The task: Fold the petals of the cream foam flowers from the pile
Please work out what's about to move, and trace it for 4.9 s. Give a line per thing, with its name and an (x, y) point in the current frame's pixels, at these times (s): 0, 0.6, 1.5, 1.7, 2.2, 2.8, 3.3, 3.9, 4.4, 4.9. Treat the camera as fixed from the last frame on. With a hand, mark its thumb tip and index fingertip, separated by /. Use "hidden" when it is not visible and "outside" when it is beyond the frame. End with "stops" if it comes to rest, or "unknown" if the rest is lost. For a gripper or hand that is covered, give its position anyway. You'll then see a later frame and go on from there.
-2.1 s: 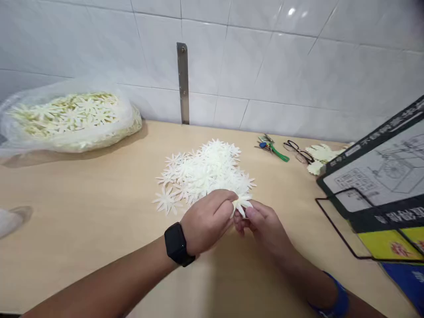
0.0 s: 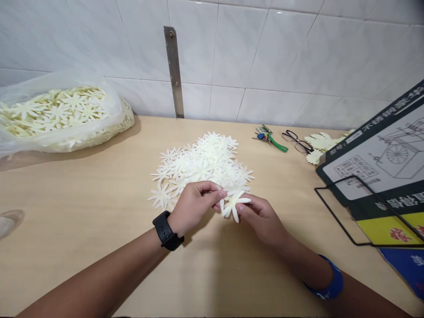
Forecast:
stack of cream foam flowers: (234, 202) (237, 200) (236, 198) (238, 202) (240, 208) (239, 212) (238, 212) (235, 202) (234, 200) (236, 204)
left hand: (230, 193)/(225, 200) (229, 193)/(224, 196) (228, 199)/(236, 194) (235, 207)/(242, 202) (237, 209)/(244, 206) (237, 210)/(241, 209) (236, 211)/(240, 208) (225, 189)/(224, 192) (198, 170)/(198, 165) (236, 205)/(241, 203)
right hand: (236, 203)/(237, 218) (239, 202)/(241, 217) (237, 201)/(238, 215) (236, 203)/(241, 219) (237, 208)/(242, 223) (241, 216)/(241, 225) (238, 217)/(240, 225) (237, 205)/(240, 219) stops

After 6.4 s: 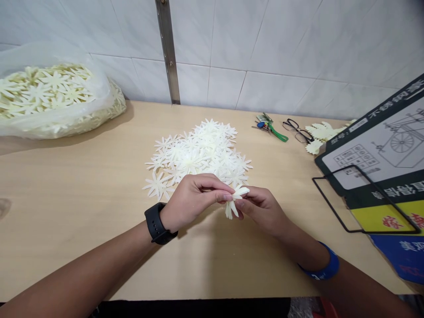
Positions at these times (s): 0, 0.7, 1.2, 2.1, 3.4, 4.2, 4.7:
left hand: (232, 196)/(236, 194) (234, 198)/(238, 198) (235, 198)/(237, 199) (235, 198)/(237, 201) (218, 170)/(216, 180) (232, 193)/(234, 190) (228, 190)/(237, 191)
right hand: (235, 201)/(235, 212) (235, 203)/(234, 213) (237, 204)/(235, 214) (242, 198)/(239, 215) (237, 191)/(245, 208) (237, 190)/(241, 207) (236, 190)/(241, 207)

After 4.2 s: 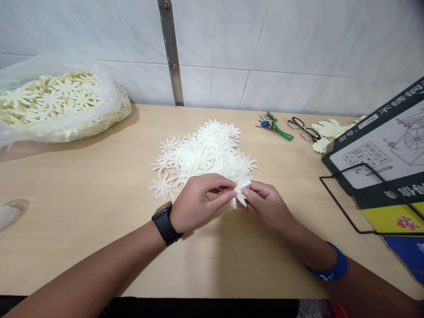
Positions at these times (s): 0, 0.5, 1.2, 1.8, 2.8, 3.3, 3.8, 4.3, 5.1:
stack of cream foam flowers: (239, 191) (239, 191) (236, 189) (243, 181) (236, 181) (239, 187) (240, 190) (239, 190) (237, 195)
left hand: (237, 193)/(239, 189) (233, 190)/(242, 191) (232, 184)/(237, 184) (211, 161)/(208, 161) (221, 175)/(226, 178) (238, 199)/(240, 188) (233, 200)/(240, 201) (234, 199)/(241, 197) (236, 196)/(240, 198)
right hand: (242, 190)/(247, 207) (241, 190)/(246, 207) (240, 188)/(247, 206) (248, 182)/(246, 197) (239, 184)/(240, 199) (240, 188)/(242, 202) (237, 189)/(241, 207) (238, 200)/(234, 200) (239, 197)/(238, 202)

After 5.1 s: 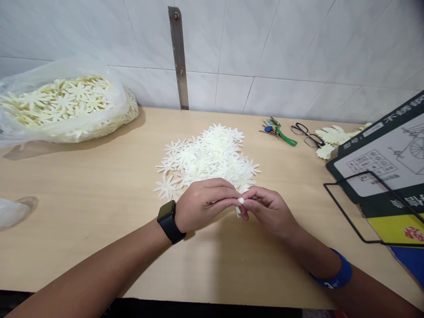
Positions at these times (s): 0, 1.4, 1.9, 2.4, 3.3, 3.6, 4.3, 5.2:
stack of cream foam flowers: (241, 200) (240, 198) (236, 185) (235, 183) (236, 182) (235, 182) (235, 183) (239, 197)
left hand: (241, 200)/(245, 202) (243, 200)/(245, 200) (219, 168)/(216, 174) (203, 171)/(212, 172) (212, 167)/(213, 165) (212, 166)/(210, 161) (201, 160)/(205, 154) (239, 196)/(245, 199)
right hand: (243, 201)/(242, 207) (241, 200)/(242, 204) (243, 194)/(245, 201) (244, 191)/(243, 198) (244, 190)/(245, 198) (243, 190)/(244, 197) (243, 191)/(245, 199) (241, 195)/(243, 205)

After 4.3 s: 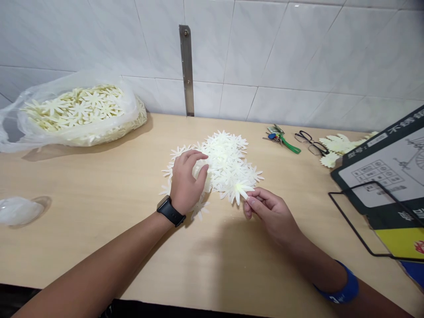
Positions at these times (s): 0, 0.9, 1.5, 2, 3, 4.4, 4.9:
stack of cream foam flowers: (238, 189) (243, 203) (243, 202) (236, 188) stops
left hand: (205, 166)/(209, 161) (243, 203)/(249, 205) (245, 206)/(249, 205) (218, 171)/(218, 178) (200, 165)/(204, 162) (190, 155)/(199, 155) (200, 166)/(203, 152)

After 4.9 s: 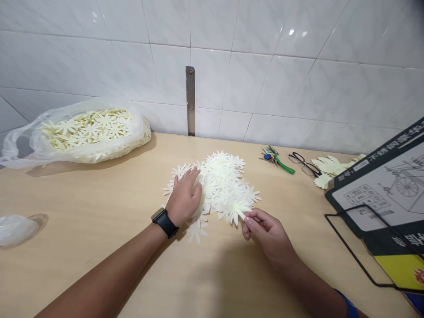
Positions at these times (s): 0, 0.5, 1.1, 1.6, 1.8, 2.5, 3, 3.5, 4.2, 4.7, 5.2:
stack of cream foam flowers: (236, 208) (241, 218) (244, 226) (242, 225) (237, 216) (232, 246) (231, 258) (235, 256) stops
cream foam flower: hidden hidden hidden hidden hidden (215, 200) (218, 204) (225, 211) (237, 225) (238, 225) (240, 220)
left hand: (200, 185)/(203, 171) (238, 222)/(245, 221) (243, 228)/(248, 226) (239, 219)/(242, 227) (229, 205)/(230, 212) (207, 194)/(213, 195) (225, 201)/(223, 197) (231, 208)/(223, 221) (237, 222)/(235, 233) (237, 217)/(226, 235) (243, 224)/(237, 234)
right hand: (244, 217)/(246, 227) (242, 219)/(242, 228) (243, 222)/(245, 232) (242, 223)/(243, 231) (243, 222)/(244, 230) (240, 245)/(244, 251) (249, 259)/(248, 271) (246, 220)/(247, 227) (237, 227)/(240, 238) (240, 227)/(244, 248) (241, 223)/(244, 238)

